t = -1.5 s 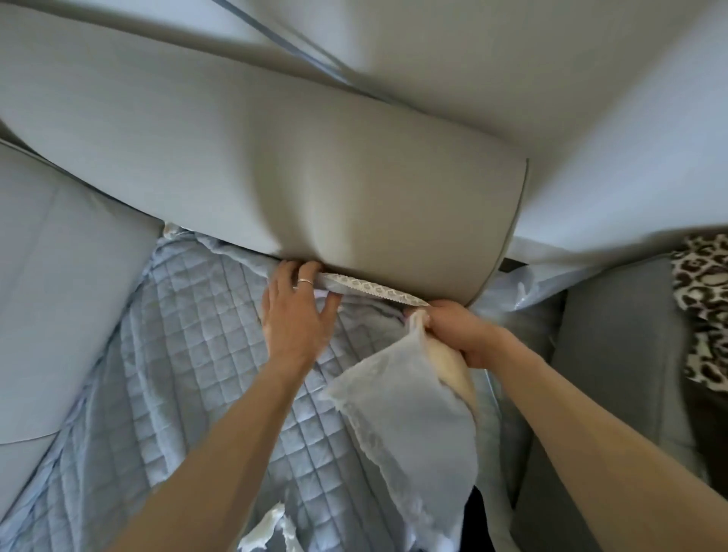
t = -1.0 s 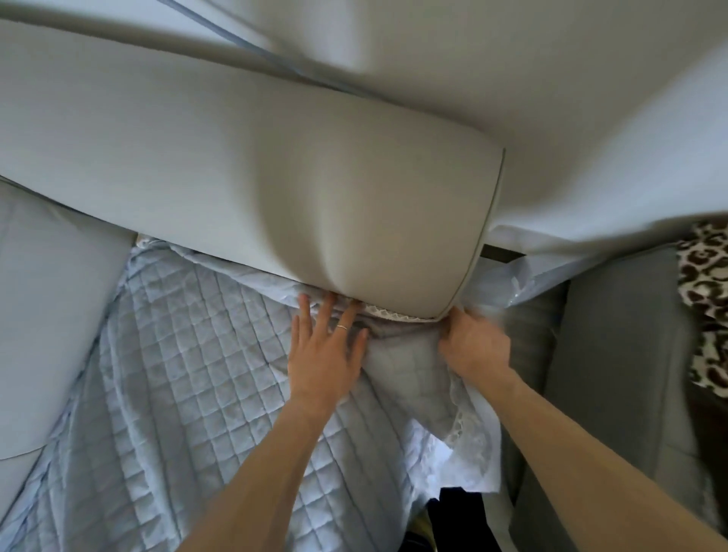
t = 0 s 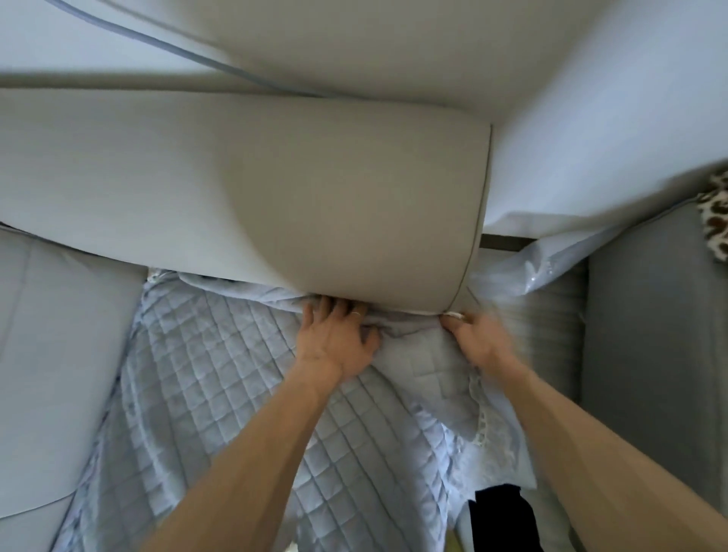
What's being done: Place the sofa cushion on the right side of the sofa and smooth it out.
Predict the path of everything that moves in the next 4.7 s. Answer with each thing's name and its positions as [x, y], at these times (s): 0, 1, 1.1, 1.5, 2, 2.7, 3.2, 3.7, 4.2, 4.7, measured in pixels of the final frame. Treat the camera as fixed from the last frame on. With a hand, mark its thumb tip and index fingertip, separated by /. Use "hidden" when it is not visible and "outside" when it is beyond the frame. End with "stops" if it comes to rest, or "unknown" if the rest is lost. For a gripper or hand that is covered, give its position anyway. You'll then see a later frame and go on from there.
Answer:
grey quilted sofa cushion cover: [273, 415] [288, 410] [287, 414] [295, 404] [291, 409] [287, 410] [252, 435] [268, 398] [244, 410] [260, 394]
left hand: [374, 327]/[364, 298] [404, 329]/[391, 304] [412, 344]/[401, 310] [432, 341]/[409, 305] [434, 345]/[412, 304] [444, 350]/[436, 313] [264, 344]/[246, 303] [274, 304]/[270, 273] [231, 315]/[221, 278] [233, 291]/[238, 272]
right hand: [443, 314]/[449, 329] [446, 313]/[460, 332] [454, 315]/[459, 333] [450, 298]/[445, 311] [457, 295]/[459, 312] [470, 302]/[471, 314] [294, 337]/[290, 299] [286, 309]/[288, 281] [238, 326]/[232, 279] [239, 301]/[242, 284]

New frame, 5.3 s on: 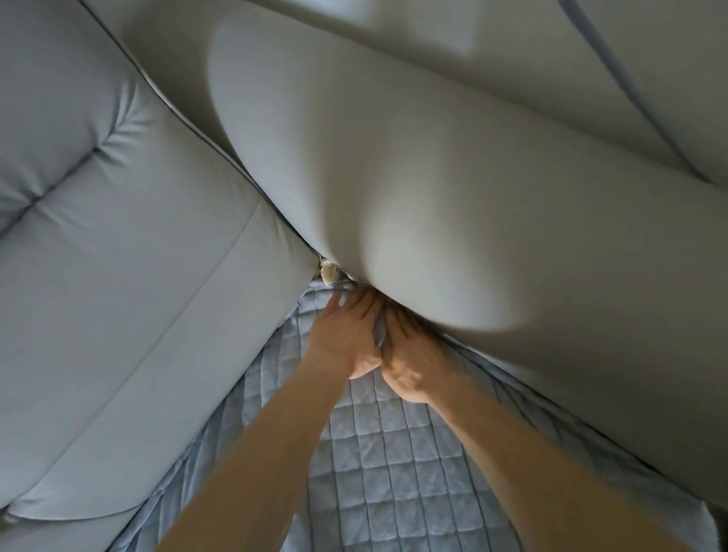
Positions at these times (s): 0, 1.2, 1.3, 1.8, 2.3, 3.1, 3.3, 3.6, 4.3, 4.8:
grey quilted sofa cushion cover: [392, 455] [367, 457] [368, 475] [398, 508] [411, 509] [435, 524] [444, 545] outside outside outside
left hand: [384, 333]/[383, 287] [338, 322]/[329, 268] [327, 345]/[326, 294] [511, 447]/[541, 388] [558, 431]/[542, 391] [595, 465]/[572, 436] [601, 484]/[595, 418] [602, 523]/[613, 440] [646, 530]/[633, 456] outside/[702, 513]
right hand: [382, 342]/[388, 297] [348, 324]/[352, 281] [366, 348]/[381, 306] [578, 495]/[581, 440] [552, 440]/[540, 404] [647, 523]/[619, 461] [650, 499]/[619, 439] outside/[653, 502] [664, 536]/[653, 479] outside/[687, 516]

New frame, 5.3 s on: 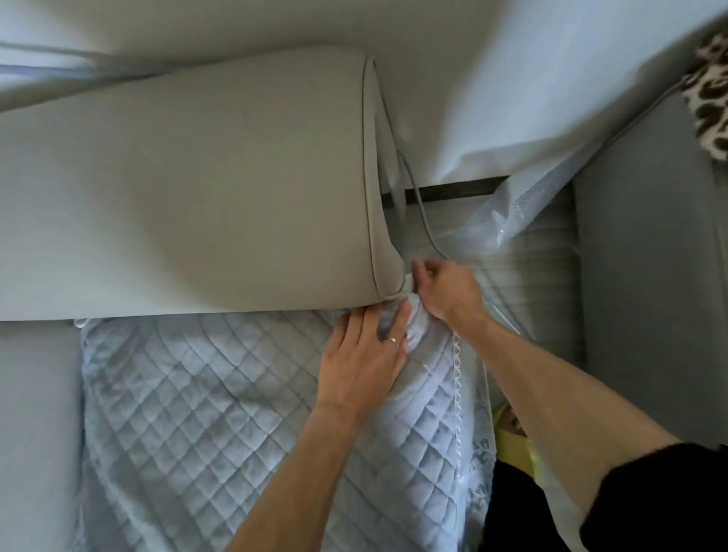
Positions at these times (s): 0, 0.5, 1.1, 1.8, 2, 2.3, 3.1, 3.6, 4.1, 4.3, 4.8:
grey quilted sofa cushion cover: [267, 444] [271, 444] [257, 435] [257, 453] [250, 453] [251, 431] [218, 537] [186, 545] outside [170, 549] outside
left hand: [399, 337]/[397, 300] [392, 342]/[384, 308] [398, 342]/[388, 297] [407, 351]/[390, 293] [408, 353]/[391, 293] [405, 343]/[392, 297] [231, 457]/[195, 427] [220, 428]/[191, 398] [116, 458]/[86, 462] [111, 410]/[82, 409] outside
right hand: [415, 261]/[423, 284] [439, 281]/[438, 286] [413, 274]/[418, 303] [408, 268]/[409, 283] [419, 278]/[423, 312] [409, 273]/[415, 299] [276, 357]/[265, 310] [272, 356]/[268, 306] [99, 407]/[88, 383] [119, 355]/[100, 335] outside/[75, 549]

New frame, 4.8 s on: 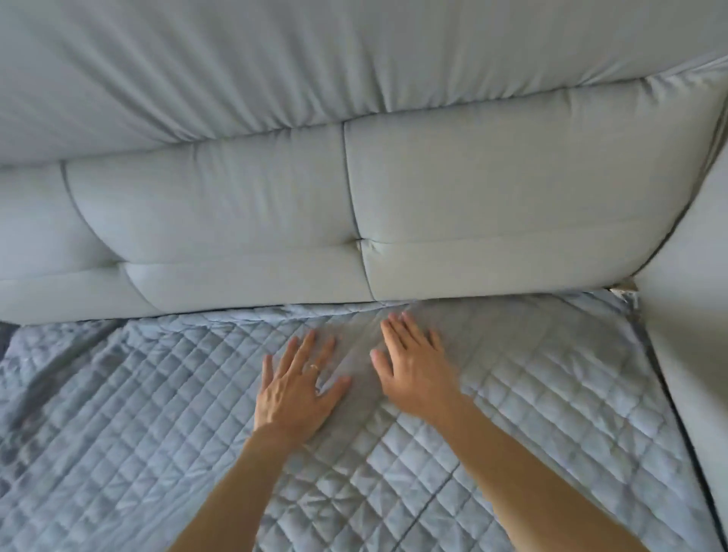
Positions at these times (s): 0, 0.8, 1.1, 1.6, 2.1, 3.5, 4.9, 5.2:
grey quilted sofa cushion cover: [341, 455] [254, 439] [257, 456] [270, 447] [293, 456] [306, 427] [216, 451] [216, 443]
left hand: [342, 373]/[332, 335] [278, 334]/[277, 302] [277, 336]/[276, 303] [294, 332]/[295, 302] [321, 345]/[325, 303] [352, 334]/[346, 298] [198, 351]/[192, 315] [200, 330]/[204, 305]
right hand: [377, 350]/[386, 319] [294, 327]/[314, 310] [300, 344]/[304, 311] [300, 329]/[304, 302] [343, 333]/[351, 303] [361, 322]/[377, 296] [218, 341]/[234, 312] [225, 328]/[244, 303]

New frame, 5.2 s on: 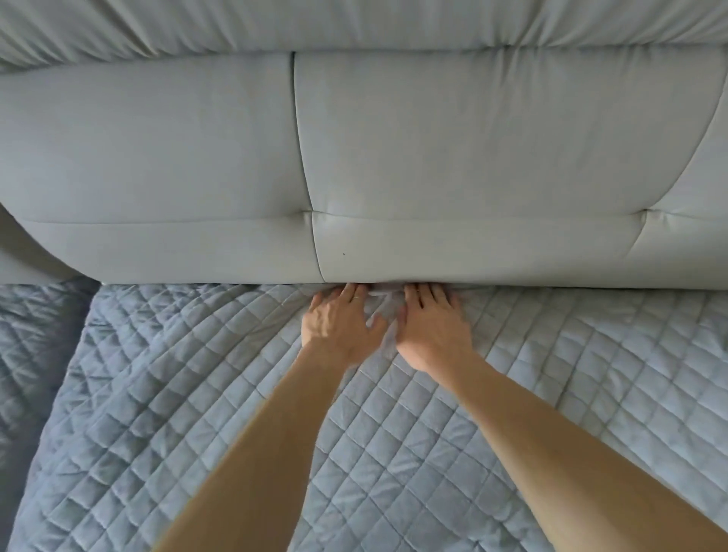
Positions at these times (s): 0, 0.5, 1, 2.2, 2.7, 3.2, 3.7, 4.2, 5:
grey quilted sofa cushion cover: [409, 444] [385, 467] [372, 452] [216, 440] [147, 400] [147, 428] [160, 406] [132, 388] outside
left hand: [382, 306]/[362, 276] [354, 329]/[336, 289] [350, 323]/[339, 283] [146, 320]/[126, 296] [105, 316]/[92, 304] [101, 327]/[79, 324] [98, 313]/[97, 311] [93, 305]/[82, 317] outside
right hand: [400, 306]/[411, 277] [368, 322]/[379, 289] [365, 308]/[375, 281] [192, 312]/[218, 280] [124, 329]/[136, 290] [129, 349]/[147, 306] [135, 336]/[162, 298] [120, 295]/[134, 293] outside/[79, 518]

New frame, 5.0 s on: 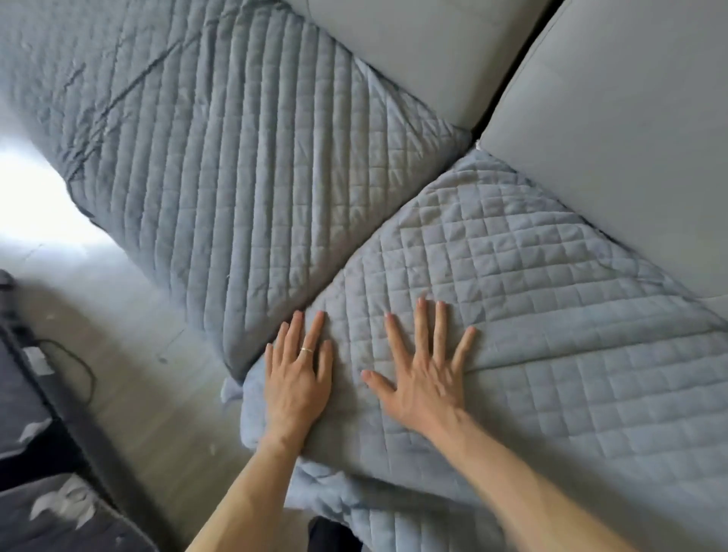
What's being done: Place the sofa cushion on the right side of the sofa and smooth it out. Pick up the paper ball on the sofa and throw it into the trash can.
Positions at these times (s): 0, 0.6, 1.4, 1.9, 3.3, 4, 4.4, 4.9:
grey quilted sofa cushion cover: [535, 387] [522, 474] outside outside hidden hidden hidden hidden
small white paper wad: hidden outside outside outside [291, 318] outside outside outside
left hand: [326, 343]/[318, 311] [324, 482]/[321, 470] outside outside unknown
right hand: [368, 370]/[397, 315] outside/[349, 498] outside outside unknown

